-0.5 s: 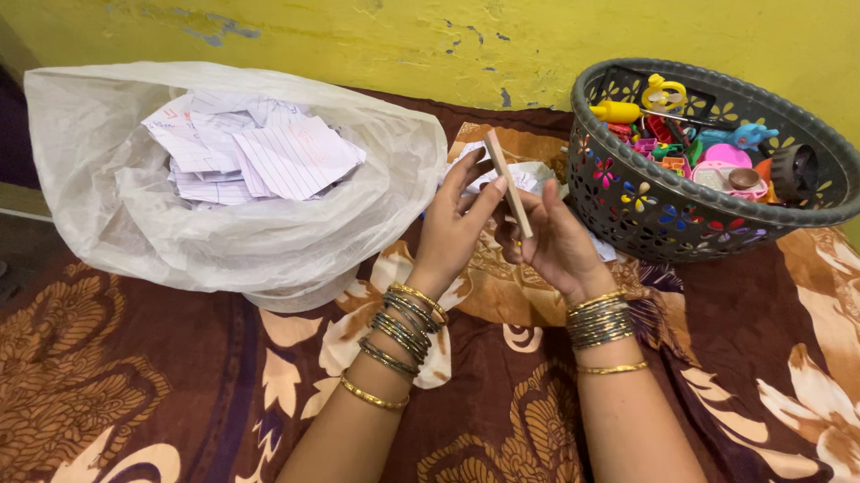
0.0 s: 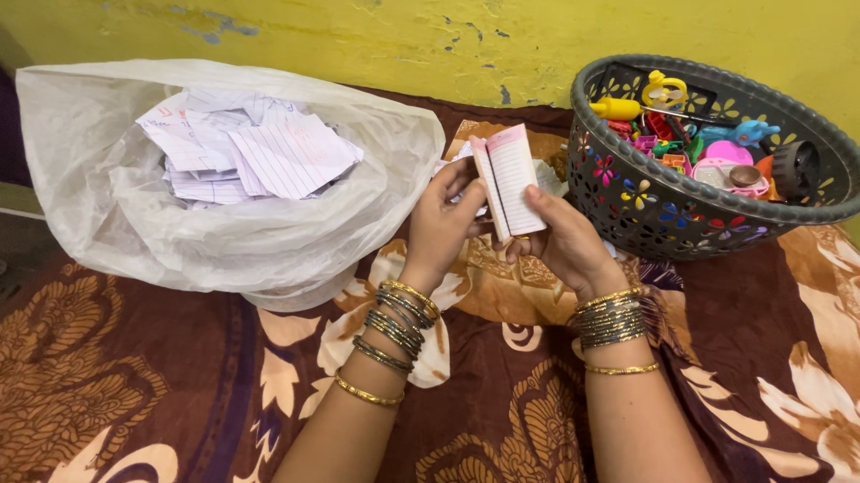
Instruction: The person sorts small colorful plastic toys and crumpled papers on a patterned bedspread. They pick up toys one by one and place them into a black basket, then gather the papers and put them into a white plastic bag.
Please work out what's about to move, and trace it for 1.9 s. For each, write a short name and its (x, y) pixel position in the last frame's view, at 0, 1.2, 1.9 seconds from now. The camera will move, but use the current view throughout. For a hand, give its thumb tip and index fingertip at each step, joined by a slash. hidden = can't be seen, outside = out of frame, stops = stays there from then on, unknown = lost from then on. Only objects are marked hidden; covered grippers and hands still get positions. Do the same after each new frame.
small folded paper booklet: (508, 181) (293, 123) (302, 157)
left hand: (481, 183)/(477, 157) (268, 144)/(230, 107) (287, 155)/(251, 128)
right hand: (534, 187)/(500, 199) (302, 176)/(305, 80) (310, 197)/(309, 187)

